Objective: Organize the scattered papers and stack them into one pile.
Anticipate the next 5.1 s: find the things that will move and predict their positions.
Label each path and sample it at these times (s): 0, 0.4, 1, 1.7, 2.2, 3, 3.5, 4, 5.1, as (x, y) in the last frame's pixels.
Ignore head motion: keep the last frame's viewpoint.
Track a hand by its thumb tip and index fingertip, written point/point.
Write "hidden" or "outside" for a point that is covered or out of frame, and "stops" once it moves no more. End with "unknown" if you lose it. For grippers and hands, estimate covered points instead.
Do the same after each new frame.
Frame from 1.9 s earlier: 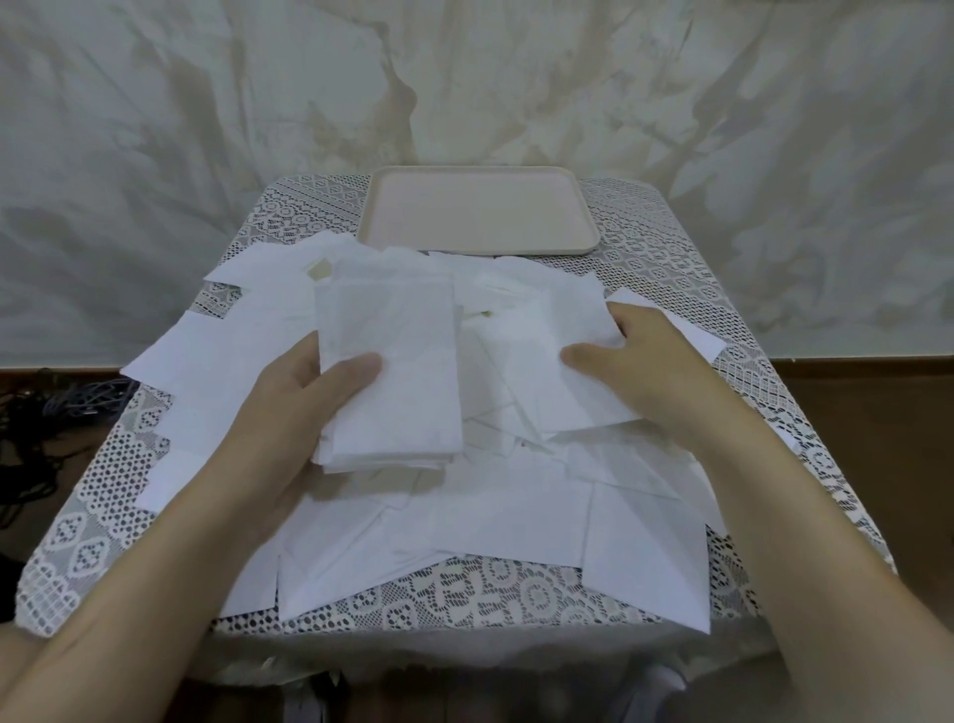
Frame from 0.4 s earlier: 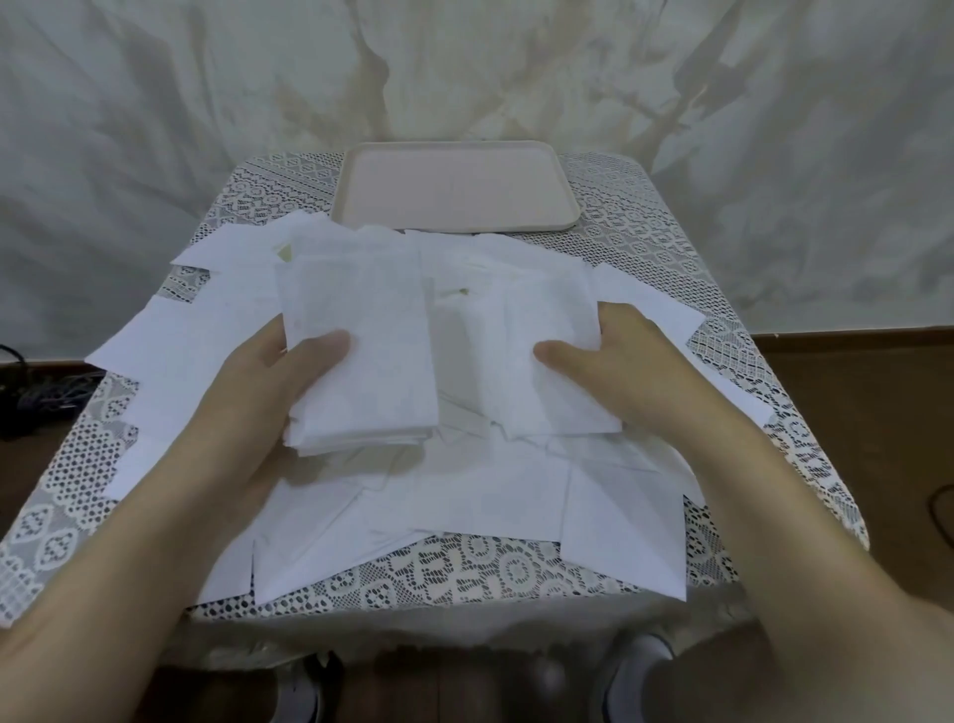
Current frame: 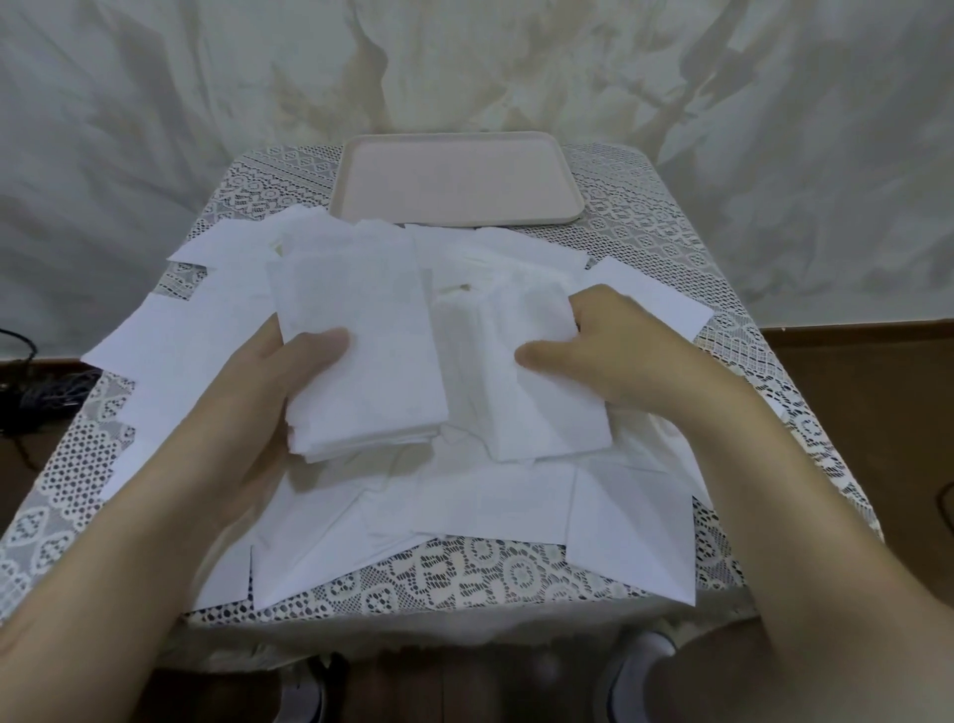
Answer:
stack of white papers: (361, 350) (381, 344) (358, 339) (409, 353) (420, 362) (371, 316) (425, 269) (438, 288) (432, 348)
bunch of white paper sheets: (543, 371) (543, 279) (464, 349) (456, 347) (441, 361) hidden hidden hidden hidden
left hand: (337, 341)/(361, 310) (352, 332)/(359, 302) (355, 320)/(364, 293) (376, 324)/(377, 299) (403, 359)/(387, 302) (350, 311)/(344, 266) (361, 313)/(341, 255) (443, 331)/(335, 204) (427, 407)/(394, 336)
right hand: (514, 351)/(544, 361) (554, 282)/(543, 257) (481, 320)/(481, 318) (475, 282)/(493, 297) (438, 292)/(454, 306) (403, 311)/(454, 265) (480, 281)/(477, 244) (454, 332)/(497, 214) (435, 403)/(480, 306)

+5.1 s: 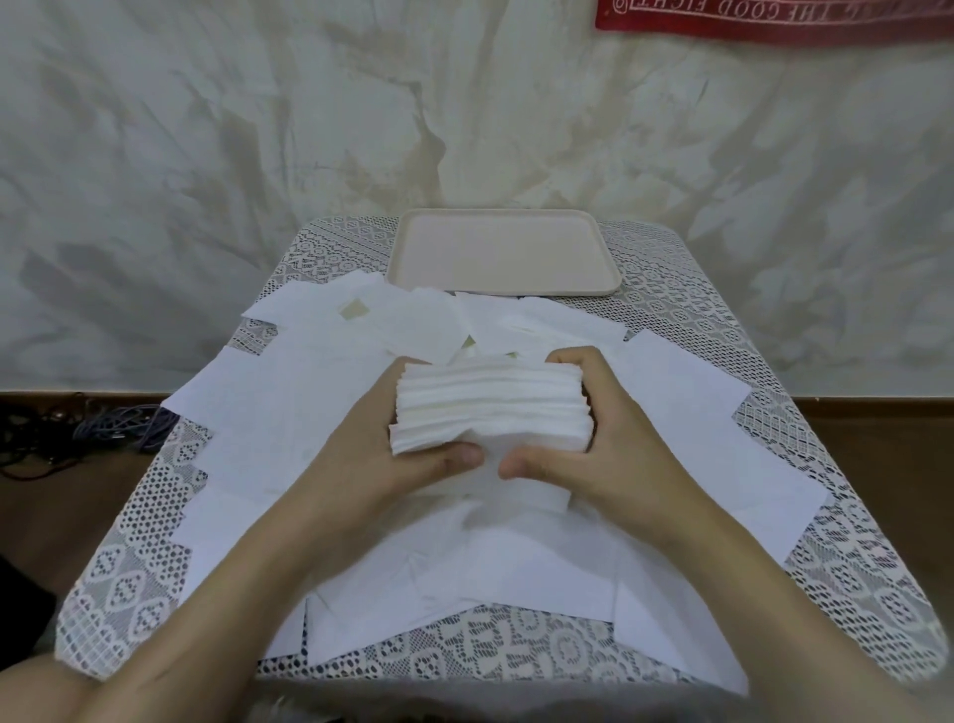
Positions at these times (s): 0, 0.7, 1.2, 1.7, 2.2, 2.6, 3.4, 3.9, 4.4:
stack of white papers: (490, 417) (465, 423) (484, 461) (489, 451) (445, 429) (429, 424) (460, 447) (489, 449) (468, 436)
bunch of white paper sheets: hidden hidden hidden hidden (637, 466) (633, 455) (579, 409) (662, 425) (647, 432)
left hand: (482, 471)/(453, 403) (453, 377)/(461, 360) (488, 382)/(471, 366) (496, 433)/(480, 379) (436, 404)/(440, 383) (413, 411)/(426, 392) (454, 423)/(453, 400) (474, 427)/(482, 401) (450, 410)/(462, 388)
right hand: (494, 470)/(537, 381) (490, 454)/(490, 411) (508, 383)/(492, 390) (513, 383)/(509, 415) (604, 421)/(634, 445) (596, 407)/(610, 420) (610, 403)/(631, 410) (690, 414)/(730, 432) (646, 417)/(694, 423)

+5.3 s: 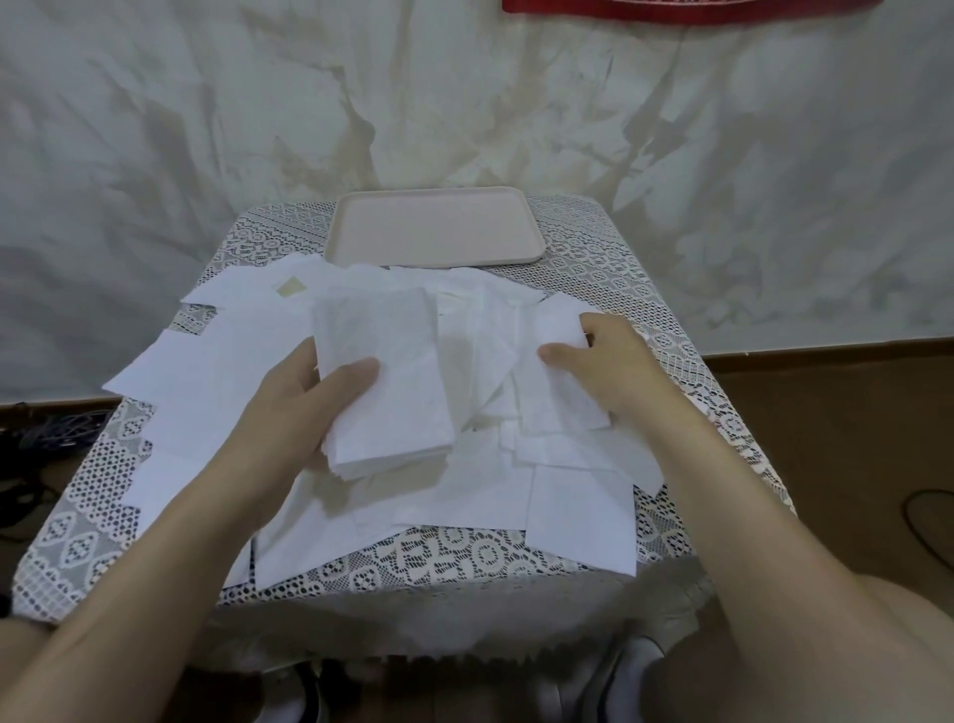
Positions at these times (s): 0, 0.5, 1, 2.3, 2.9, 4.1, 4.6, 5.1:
stack of white papers: (385, 380) (381, 381) (382, 383) (351, 370) (372, 379) (373, 381) (382, 392) (396, 394)
bunch of white paper sheets: (556, 368) (551, 378) (545, 380) (544, 336) (531, 402) (534, 373) (463, 406) (468, 401)
left hand: (373, 359)/(374, 342) (367, 361)/(373, 344) (363, 363)/(373, 346) (333, 352)/(346, 332) (348, 359)/(357, 344) (353, 358)/(357, 342) (360, 349)/(379, 341) (375, 352)/(389, 342)
right hand: (540, 347)/(577, 359) (541, 348)/(550, 356) (527, 361)/(555, 345) (534, 302)/(539, 293) (500, 364)/(507, 340) (534, 326)/(537, 320) (459, 361)/(464, 357) (460, 337)/(479, 343)

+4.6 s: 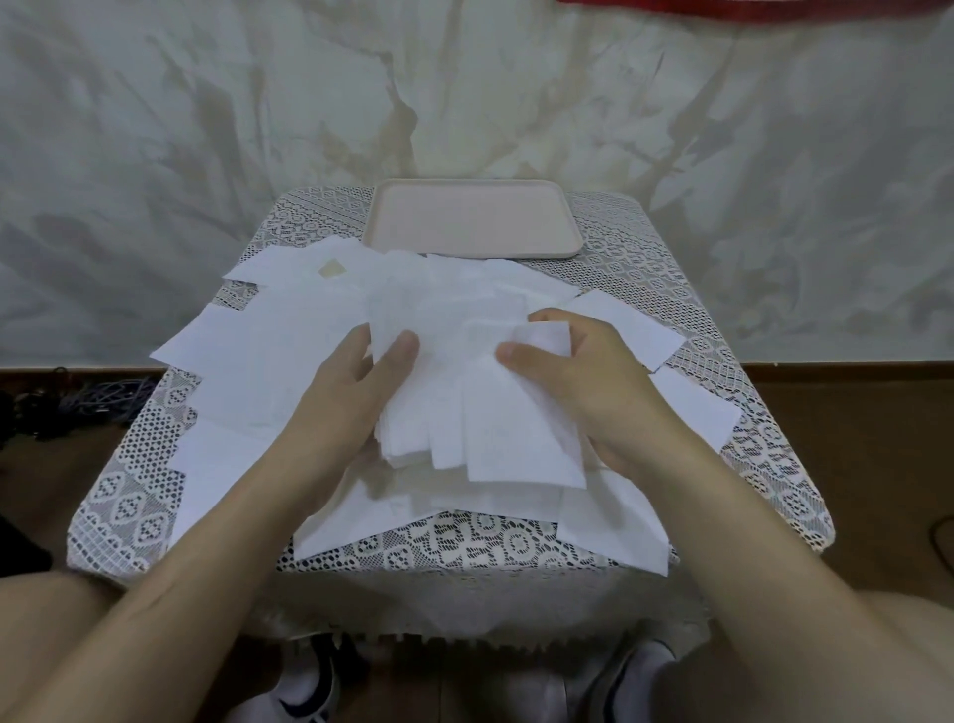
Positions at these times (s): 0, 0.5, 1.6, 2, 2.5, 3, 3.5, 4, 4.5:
stack of white papers: (425, 376) (440, 379) (465, 363) (458, 361) (462, 368) (461, 369) (432, 359) (415, 351) (403, 345)
bunch of white paper sheets: hidden hidden hidden hidden hidden (595, 432) (591, 424) (595, 366) (567, 371)
left hand: (409, 332)/(423, 326) (423, 336)/(433, 327) (440, 339)/(444, 326) (424, 331)/(441, 318) (464, 354)/(457, 330) (452, 355)/(461, 359) (427, 347)/(439, 351) (404, 338)/(414, 341) (399, 330)/(409, 339)
right hand: (502, 350)/(507, 347) (505, 326)/(524, 334) (491, 325)/(519, 326) (481, 334)/(489, 366) (483, 364)/(481, 353) (572, 389)/(566, 387) (600, 418)/(613, 406) (568, 334)/(608, 349) (562, 293)/(560, 328)

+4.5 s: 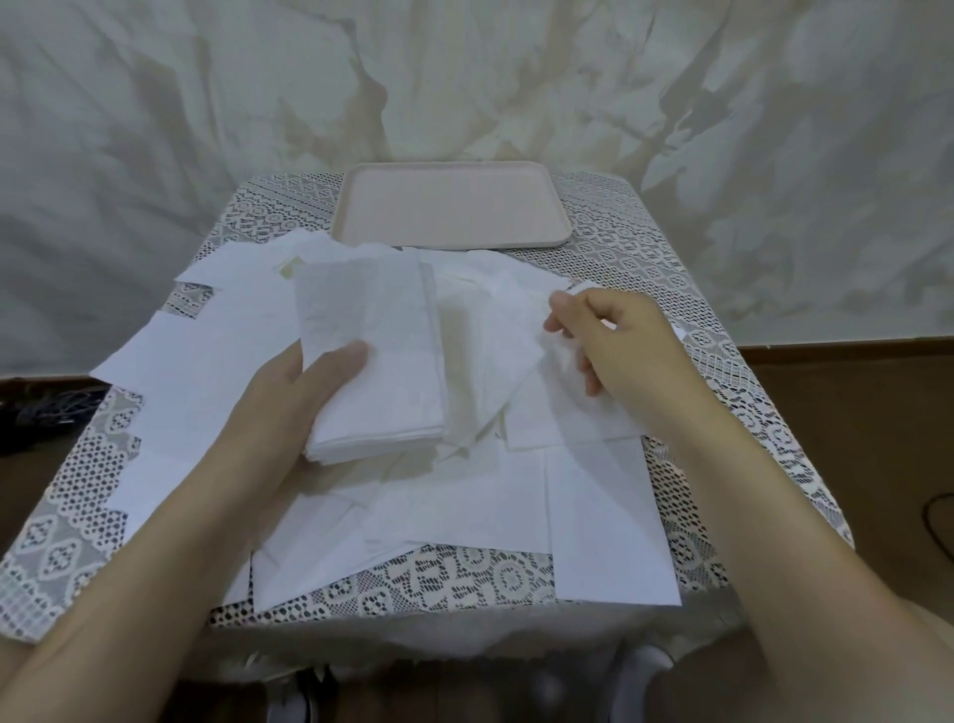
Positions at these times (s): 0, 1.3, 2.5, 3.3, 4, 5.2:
stack of white papers: (373, 358) (386, 367) (394, 376) (403, 373) (362, 354) (364, 352)
bunch of white paper sheets: (559, 380) (589, 354) (597, 430) (599, 465) (526, 391) (512, 350)
left hand: (365, 342)/(381, 349) (376, 353)/(396, 355) (387, 359)/(405, 367) (394, 358)/(411, 363) (350, 341)/(369, 350) (354, 336)/(369, 336)
right hand: (551, 291)/(551, 331) (646, 309)/(635, 316) (617, 421)/(620, 434) (620, 451)/(617, 437) (524, 356)/(532, 349) (531, 301)/(529, 287)

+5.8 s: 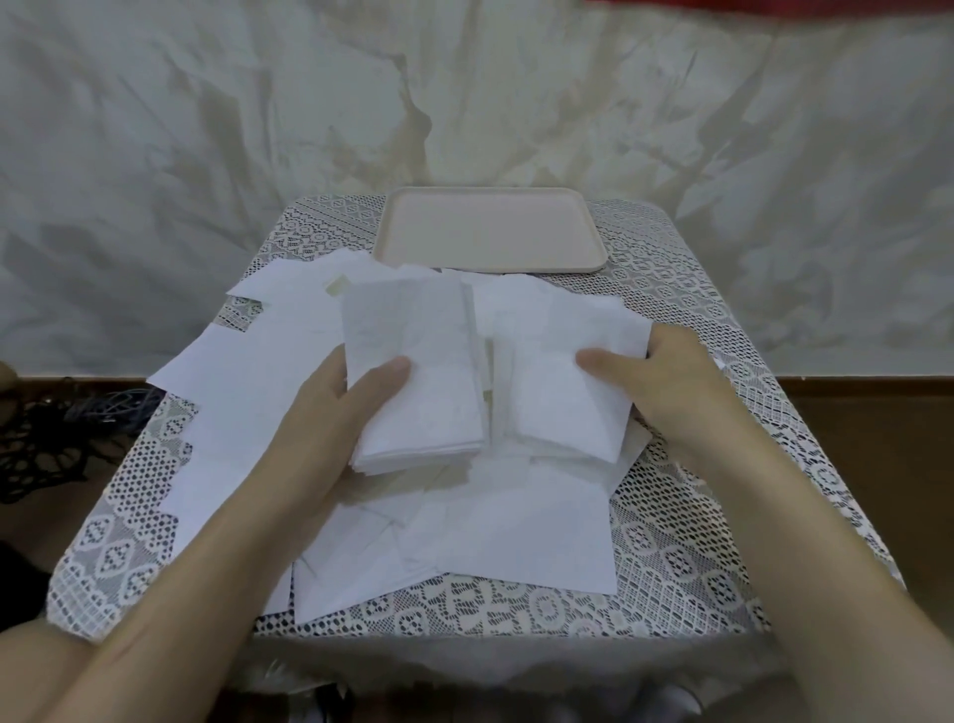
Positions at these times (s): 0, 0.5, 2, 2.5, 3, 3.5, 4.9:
stack of white papers: (416, 374) (433, 392) (465, 398) (471, 398) (461, 394) (451, 402) (417, 390)
bunch of white paper sheets: (569, 380) (514, 359) (484, 399) (492, 399) hidden hidden hidden
white paper sheet: (685, 359) (685, 359) (685, 359) (685, 359) (685, 359) (685, 359) (559, 328)
left hand: (405, 358)/(416, 343) (420, 337)/(435, 332) (441, 368)/(434, 338) (438, 361)/(434, 333) (433, 378)/(437, 355) (448, 388)/(448, 353) (409, 379)/(415, 361)
right hand: (583, 352)/(581, 348) (530, 334)/(525, 325) (504, 362)/(504, 372) (521, 348)/(528, 364) (487, 355)/(518, 348) (482, 371)/(493, 408) (621, 323)/(606, 323)

